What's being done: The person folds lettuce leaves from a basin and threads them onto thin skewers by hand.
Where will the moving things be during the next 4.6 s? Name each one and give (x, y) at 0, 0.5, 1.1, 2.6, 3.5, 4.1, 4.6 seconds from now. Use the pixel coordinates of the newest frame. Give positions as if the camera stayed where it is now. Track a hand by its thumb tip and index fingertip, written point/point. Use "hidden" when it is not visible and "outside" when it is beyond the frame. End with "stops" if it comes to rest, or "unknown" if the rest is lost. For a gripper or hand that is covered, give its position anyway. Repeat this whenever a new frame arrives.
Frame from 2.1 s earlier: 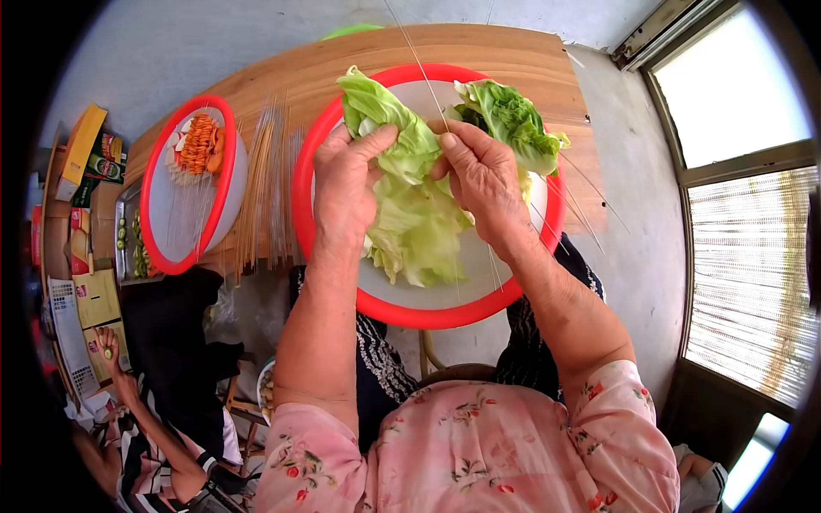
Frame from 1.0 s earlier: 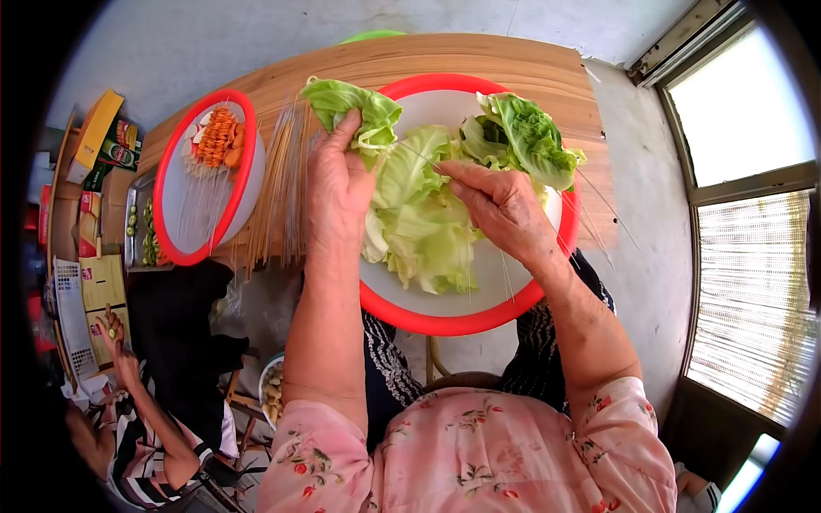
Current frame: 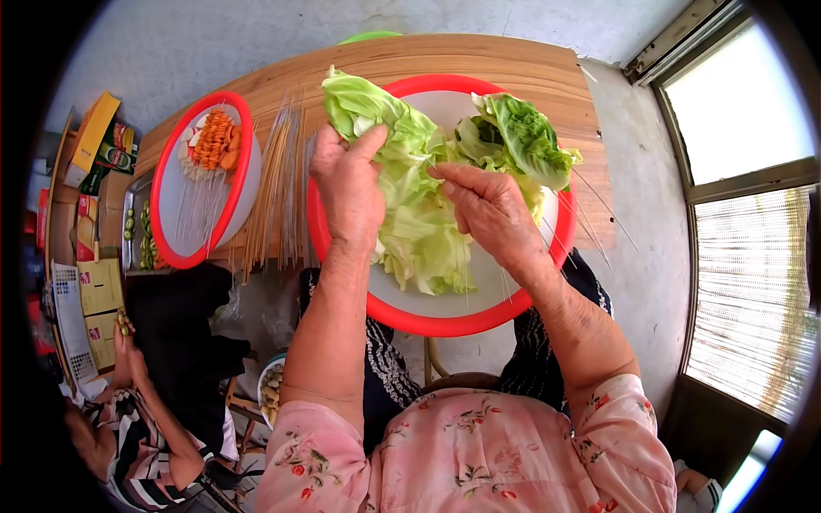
thin metal skewer: (434, 168) (449, 159) (440, 172) (453, 181) (450, 189) (464, 180) (501, 157)
folded light green lettuce leaf: (381, 115) (402, 118) (392, 142) (408, 149) (410, 151) (427, 149) (472, 130)
left hand: (380, 125)/(367, 108) (398, 125)/(391, 110) (349, 122)/(360, 116) (368, 125)/(379, 118) (394, 130)/(387, 113) (400, 130)/(405, 118) (446, 232)/(425, 217)
right hand: (447, 184)/(431, 173) (454, 176)/(447, 173) (445, 183)/(441, 176) (453, 191)/(455, 200) (440, 198)/(432, 210) (457, 190)/(454, 207) (489, 163)/(480, 174)

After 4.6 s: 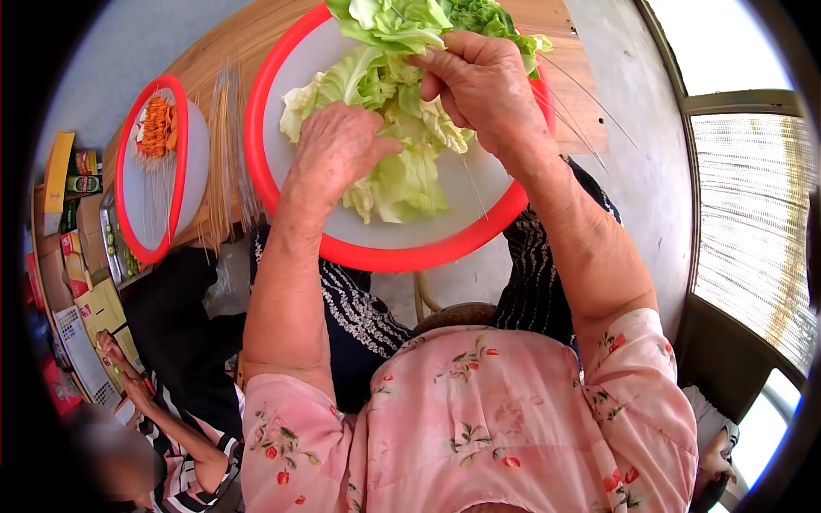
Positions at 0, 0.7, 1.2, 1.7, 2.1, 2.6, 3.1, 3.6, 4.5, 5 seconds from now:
thin metal skewer: (436, 42) (437, 45) (416, 60) (392, 62) (393, 55) (452, 30) (462, 23) (449, 17) (428, 39) (423, 28)
folded light green lettuce leaf: (391, 18) (409, 6) (396, 26) (364, 40) (385, 24) (413, 5) outside outside outside outside
pale crinkled lettuce leaf: (368, 132) (363, 91) (366, 75) (338, 83) (352, 78) (394, 64) (408, 44) (383, 41) (373, 60) (376, 34)
left hand: (395, 148)/(370, 137) (342, 77)/(360, 69) (363, 69)/(369, 52) (338, 83)/(342, 47) (349, 77)/(355, 44) (368, 82)/(372, 80) (392, 136)/(395, 124) (345, 61)/(352, 56) (357, 59)/(355, 45) (359, 53)/(374, 48)
right hand: (421, 51)/(413, 68) (421, 51)/(414, 57) (390, 76)/(400, 72) (362, 81)/(366, 70) (369, 73)/(374, 68) (422, 29)/(424, 30) (433, 32)/(437, 29) (429, 22)/(430, 18) (398, 59)/(405, 47) (397, 56)/(407, 33)

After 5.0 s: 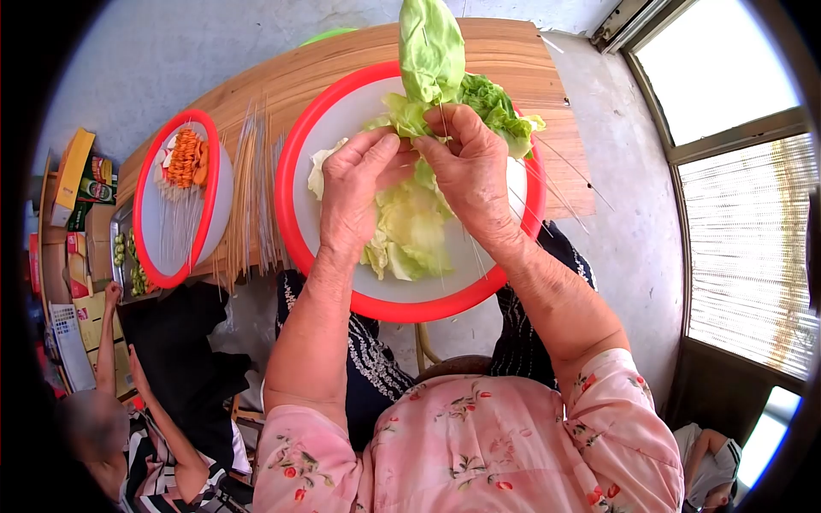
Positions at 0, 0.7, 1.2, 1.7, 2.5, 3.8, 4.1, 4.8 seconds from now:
thin metal skewer: (443, 118) (440, 117) (421, 137) (429, 125) (445, 118) (409, 197) (412, 197) (417, 193)
folded light green lettuce leaf: (431, 49) (418, 57) (388, 87) (412, 68) (437, 78) (358, 158) (362, 164) (367, 164)
pale crinkled lettuce leaf: (405, 121) (385, 144) (321, 120) (380, 130) (400, 137) (284, 118) stops
left hand: (392, 136)/(402, 131) (370, 126)/(376, 115) (309, 116)/(312, 102) (368, 124)/(381, 114) (367, 116)/(388, 113) (282, 113)/(271, 106) (284, 112)/(275, 105) (265, 121)/(268, 115)
right hand: (421, 141)/(430, 122) (423, 125)/(424, 119) (420, 163)/(425, 150) (398, 154)/(415, 130) (436, 118)/(429, 141) (414, 207)/(412, 187) (421, 205)/(416, 195) (425, 200)/(422, 193)

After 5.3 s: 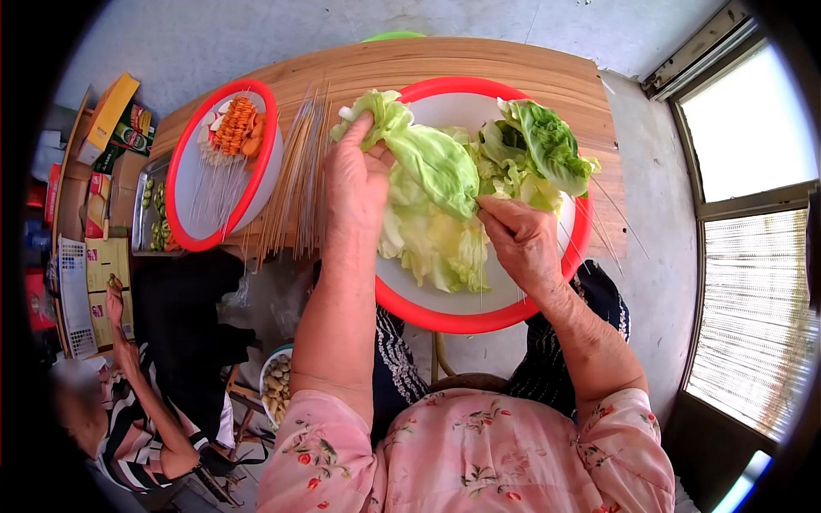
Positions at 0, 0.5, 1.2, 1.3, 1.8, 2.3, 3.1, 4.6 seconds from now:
thin metal skewer: (476, 201) (477, 201) (486, 203) (486, 204) (475, 203) (479, 203) (480, 204) (447, 213)
folded light green lettuce leaf: (436, 168) (436, 168) (447, 160) (449, 162) (439, 158) (448, 162) (458, 164) (440, 187)
pale crinkled lettuce leaf: (373, 117) (381, 114) (395, 105) (398, 105) (392, 103) (402, 108) (418, 114) (423, 123)
left hand: (365, 112)/(372, 107) (375, 114)/(375, 106) (395, 118)/(387, 101) (398, 119)/(388, 105) (389, 119)/(385, 101) (396, 119)/(397, 100) (413, 122)/(411, 105) (417, 130)/(418, 114)
right hand: (486, 216)/(481, 202) (485, 217)/(482, 202) (491, 212)/(490, 204) (492, 212)/(491, 205) (481, 214)/(476, 212) (485, 212)/(481, 214) (478, 212)/(492, 174) (454, 225)/(465, 191)

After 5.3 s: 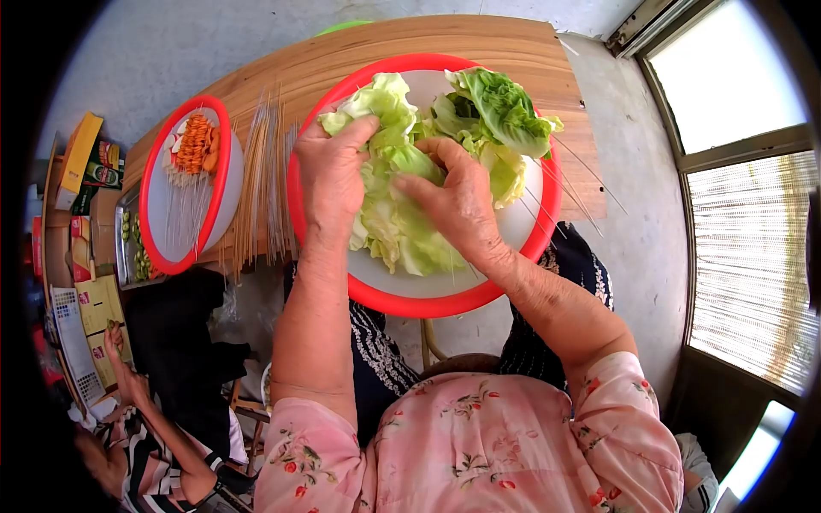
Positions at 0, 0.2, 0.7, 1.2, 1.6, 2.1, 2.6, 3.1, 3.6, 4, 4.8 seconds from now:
thin metal skewer: (413, 195) (410, 189) (418, 182) (397, 164) (456, 156) (523, 146) (516, 166) (510, 173) (504, 172) (508, 177) (513, 171)
folded light green lettuce leaf: (405, 162) (402, 159) (410, 159) (382, 158) (436, 145) (498, 117) (487, 149) (484, 159) (476, 157) (480, 164) (483, 153)
pale crinkled lettuce leaf: (376, 105) (376, 104) (385, 114) (322, 105) (367, 108) (445, 64) (438, 114) (434, 132) (429, 127) (434, 133) (429, 113)
left hand: (371, 115)/(368, 97) (375, 120)/(374, 96) (390, 130)/(382, 105) (332, 116)/(327, 102) (354, 106)/(360, 100) (429, 186)/(424, 177) (420, 204)/(415, 190) (389, 232)/(385, 216) (374, 245)/(374, 229) (372, 248)/(373, 230) (379, 246)/(377, 228)
right hand: (402, 178)/(418, 148) (400, 181)/(410, 155) (402, 175)/(410, 150) (432, 195)/(433, 179) (488, 188)/(483, 171) (542, 168)/(540, 152) (532, 196)/(524, 184) (519, 202)/(517, 193) (518, 210)/(512, 208) (516, 210)/(515, 207) (523, 199)/(522, 196)

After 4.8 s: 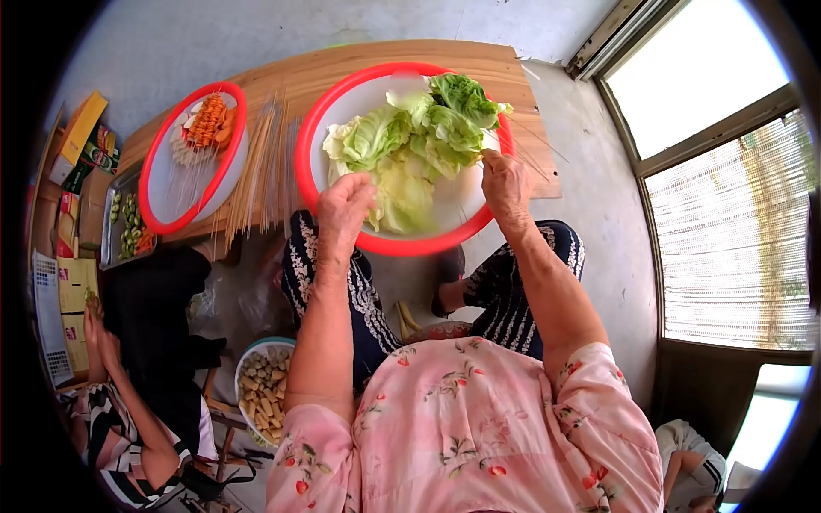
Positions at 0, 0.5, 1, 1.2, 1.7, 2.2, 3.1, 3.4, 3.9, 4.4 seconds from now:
thin metal skewer: (478, 151) (479, 159) (466, 171) (468, 169) (468, 170) (467, 169) (463, 172) (472, 164) stops
thin metal skewer: hidden hidden hidden hidden hidden hidden (261, 217) (357, 237) (537, 216) (546, 212)
left hand: (373, 186)/(371, 177) (346, 175)/(345, 168) (247, 238)/(248, 237) (278, 246)/(282, 248) (282, 233)/(287, 242) (269, 241)/(274, 245) (253, 234)/(253, 241) (341, 263)/(346, 271) (396, 189)/(387, 168) (390, 163)/(370, 137)
right hand: (486, 160)/(485, 159) (481, 170)/(485, 159) (453, 205)/(450, 196) (451, 208)/(449, 199) (453, 208)/(449, 199) (457, 206)/(454, 197) (453, 213)/(451, 199) (442, 215)/(455, 173) (515, 205)/(519, 197) (522, 213)/(526, 203)

